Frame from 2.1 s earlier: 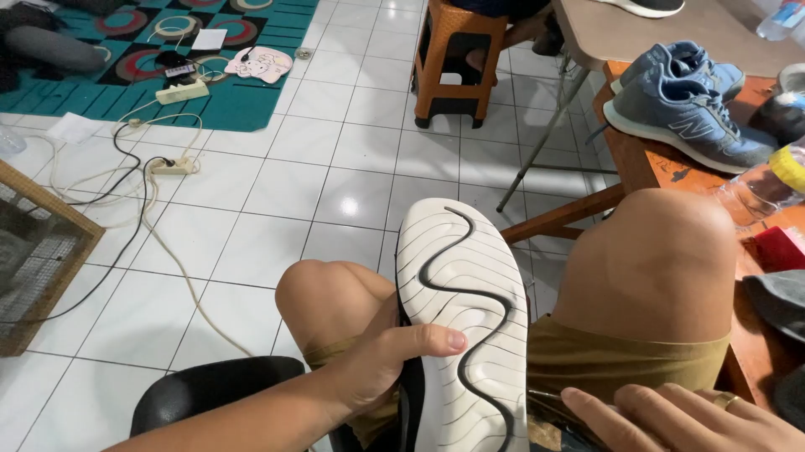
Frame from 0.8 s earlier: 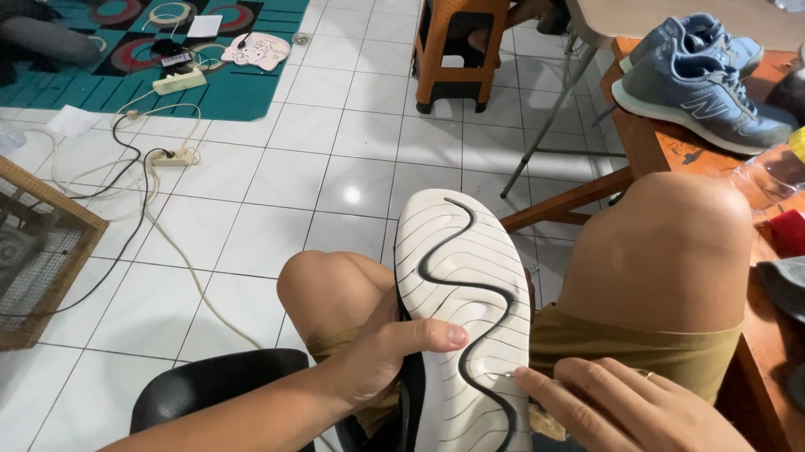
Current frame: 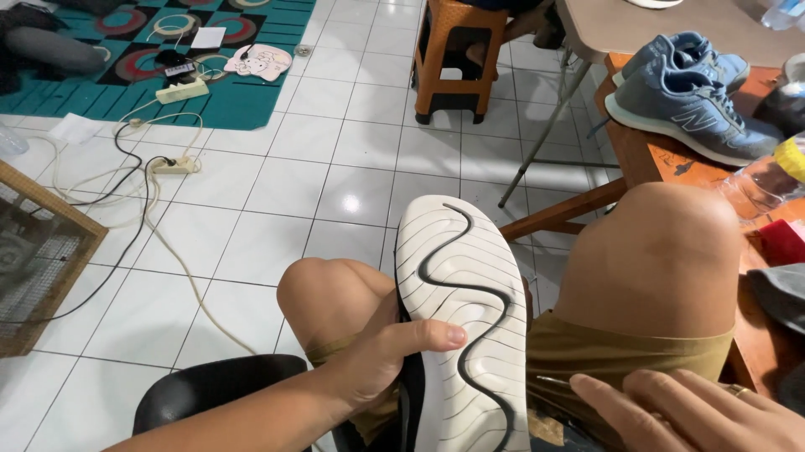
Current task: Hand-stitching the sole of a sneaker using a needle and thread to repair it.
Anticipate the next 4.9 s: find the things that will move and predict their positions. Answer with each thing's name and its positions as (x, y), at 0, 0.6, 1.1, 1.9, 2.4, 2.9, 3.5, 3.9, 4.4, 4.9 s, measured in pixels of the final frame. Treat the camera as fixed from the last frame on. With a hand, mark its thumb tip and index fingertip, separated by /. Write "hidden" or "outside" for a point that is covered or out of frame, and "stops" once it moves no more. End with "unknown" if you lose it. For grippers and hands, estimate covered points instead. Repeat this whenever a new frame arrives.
white-handled metal hook needle tool: (616, 392) (617, 410) (611, 409) (612, 411) (612, 410) (611, 410) (607, 408) (606, 408) (602, 407) (598, 407)
right hand: (599, 447)/(579, 367) (591, 441)/(573, 379) (591, 447)/(569, 382) (594, 451)/(566, 383) (600, 444)/(567, 383) (602, 447)/(566, 384) (608, 438)/(564, 383) (605, 437)/(565, 382) (605, 433)/(558, 383) (606, 431)/(555, 385)

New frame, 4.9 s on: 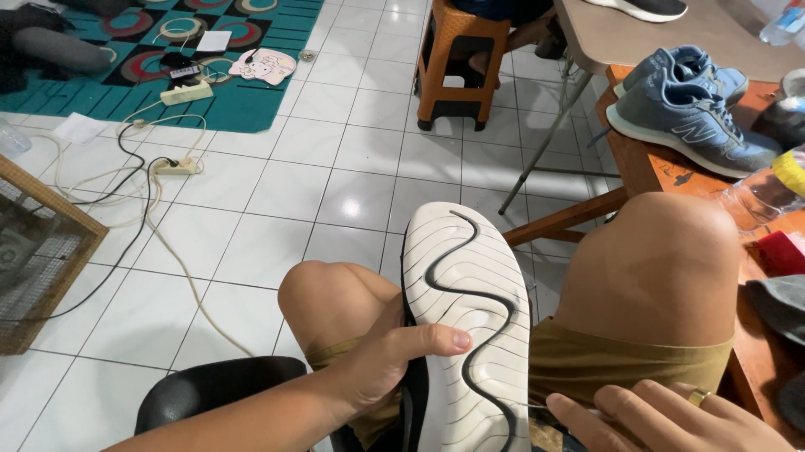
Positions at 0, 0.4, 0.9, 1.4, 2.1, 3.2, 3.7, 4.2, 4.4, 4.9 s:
black sneaker with white wavy sole: (467, 334) (467, 334) (466, 334) (465, 334) (465, 334) (466, 334) (448, 328) (435, 320) (453, 319) (466, 314)
white-handled metal hook needle tool: (597, 413) (597, 412) (596, 413) (594, 412) (593, 413) (592, 412) (609, 426) (670, 385) (696, 368) (608, 328)
left hand: (466, 335)/(491, 288) (467, 334)/(488, 288) (467, 332)/(494, 288) (467, 332)/(491, 291) (466, 332)/(488, 290) (466, 334)/(489, 290) (443, 326)/(465, 283) (432, 329)/(452, 283) (450, 334)/(463, 292) (457, 299)/(488, 273)
right hand: (606, 437)/(555, 391) (601, 441)/(554, 391) (610, 428)/(554, 389) (609, 426)/(555, 390) (605, 427)/(554, 388) (603, 425)/(554, 387) (561, 430)/(509, 402) unknown

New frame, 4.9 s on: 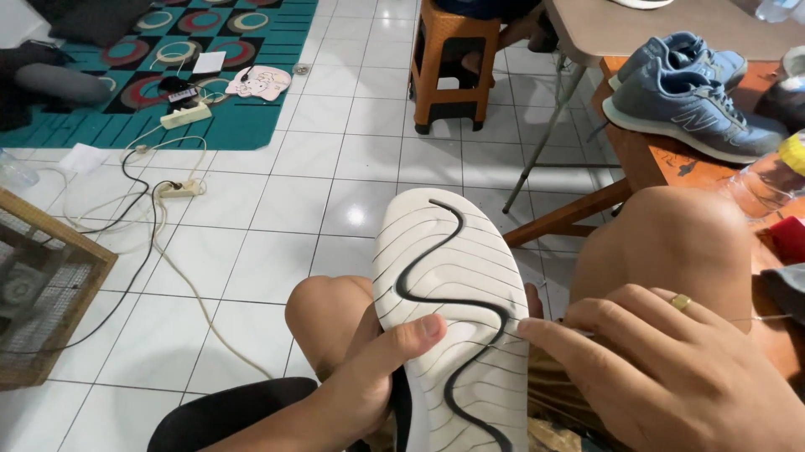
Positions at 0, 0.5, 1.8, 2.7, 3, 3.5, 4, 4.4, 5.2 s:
black sneaker with white wavy sole: (453, 326) (463, 333) stops
white-handled metal hook needle tool: (597, 333) (596, 356) (636, 377) (602, 368) (609, 373) (637, 362) (615, 354) (613, 353) (616, 363)
left hand: (440, 314)/(475, 282) (454, 330)/(489, 300) (451, 334)/(482, 293) (456, 339)/(487, 299) (460, 337)/(487, 295) (454, 335)/(485, 290) stops
right hand: (573, 353)/(530, 323) (571, 389)/(538, 346) (601, 425)/(592, 377) (585, 408)/(561, 349) (586, 448)/(562, 360) outside/(594, 352) (563, 435)/(571, 338) (609, 389)/(572, 334) (591, 424)/(571, 343)

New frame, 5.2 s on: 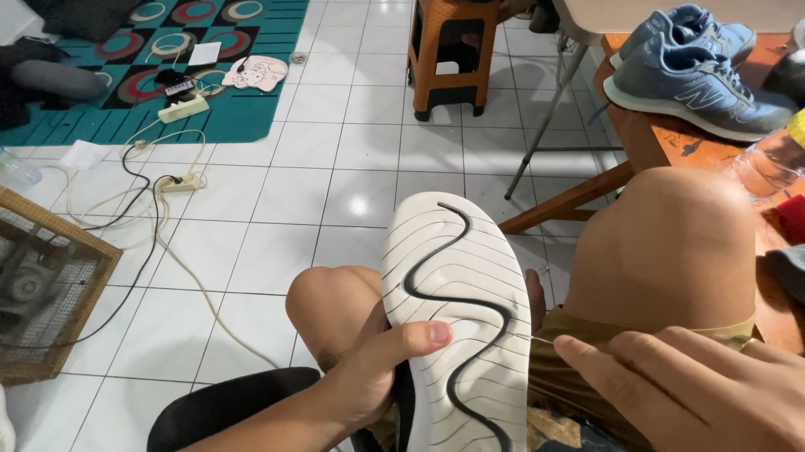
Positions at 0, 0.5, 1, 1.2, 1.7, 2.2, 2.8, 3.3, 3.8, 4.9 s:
white-handled metal hook needle tool: (613, 352) (617, 364) (635, 348) (629, 369) (645, 390) (654, 393) (662, 379) (616, 370) (587, 371) (638, 368)
left hand: (444, 325)/(475, 277) (450, 329)/(481, 283) (438, 330)/(473, 280) (425, 336)/(467, 279) (435, 326)/(475, 283) (439, 317)/(470, 273) (434, 310)/(466, 273) (435, 304)/(462, 264) (442, 308)/(472, 272) (449, 315)/(479, 279)
right hand: (586, 415)/(567, 333) (604, 406)/(573, 344) (611, 436)/(593, 343) (591, 349)/(567, 333) (569, 435)/(498, 377) (579, 435)/(536, 398) (576, 411)/(528, 369) (553, 393)/(516, 383) (537, 387)/(497, 382) (568, 396)/(529, 374)

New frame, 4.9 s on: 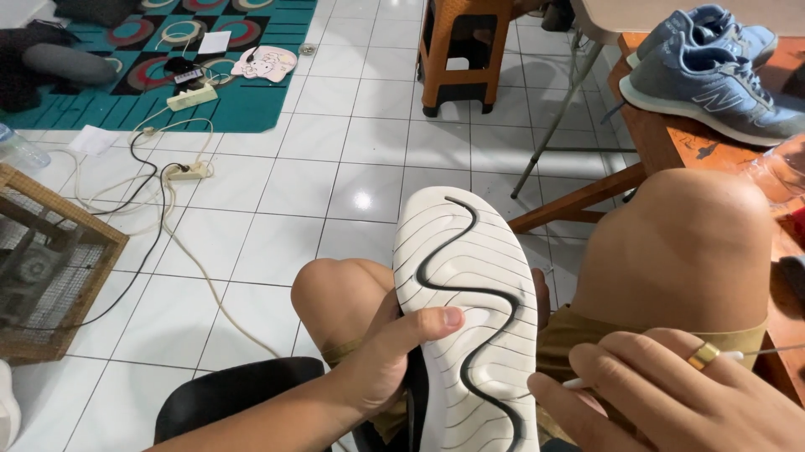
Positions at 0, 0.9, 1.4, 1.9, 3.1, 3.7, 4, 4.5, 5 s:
white-handled metal hook needle tool: (648, 370) (630, 364) (626, 360) (620, 355) (613, 377) (654, 372) (642, 368) (618, 369) (611, 388)
left hand: (458, 310)/(488, 275) (448, 298)/(478, 261) (448, 301)/(479, 265) (444, 297)/(474, 260) (454, 311)/(484, 270) stops
right hand: (575, 395)/(536, 372) (578, 421)/(558, 356) (592, 390)/(564, 369) (576, 439)/(561, 355) (580, 435)/(554, 374) (618, 402)/(601, 366) (623, 384)/(593, 361) (576, 421)/(566, 361) (598, 430)/(562, 374)

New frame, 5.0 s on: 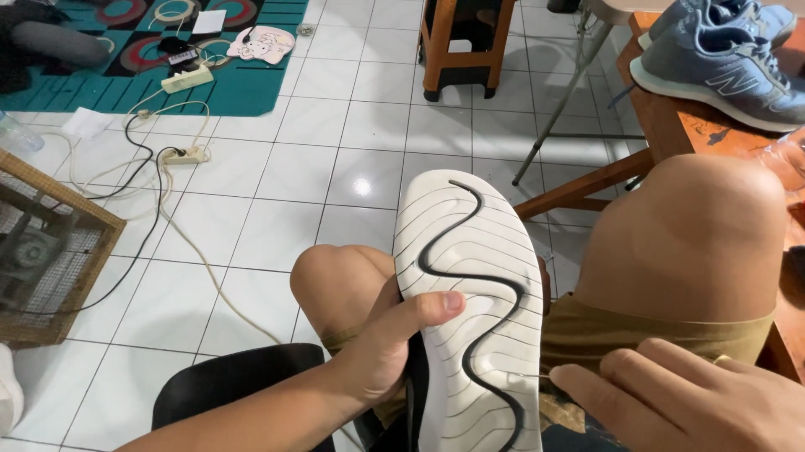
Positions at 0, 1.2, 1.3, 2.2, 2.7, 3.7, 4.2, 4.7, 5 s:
black sneaker with white wavy sole: (469, 314) (388, 258) (389, 256) (534, 304) (422, 325) stops
white-handled metal hook needle tool: (619, 379) (595, 369) (591, 353) (730, 321) (512, 281) (528, 257) (512, 266) (521, 265) (527, 262)
left hand: (458, 295)/(487, 259) (329, 193)/(354, 164) (332, 199)/(361, 183) (485, 419)/(465, 228) (421, 259)/(452, 244) (393, 233)/(453, 245) (399, 238)/(453, 243) (441, 275)/(455, 252) (438, 274)/(449, 255)
right hand: (605, 421)/(568, 364) (492, 443)/(507, 307) (472, 431)/(509, 289) (566, 366)/(502, 327) (431, 357)/(374, 341) (517, 257)/(479, 262) (512, 261)/(466, 266) (511, 258)/(473, 262) (517, 255)/(478, 260)

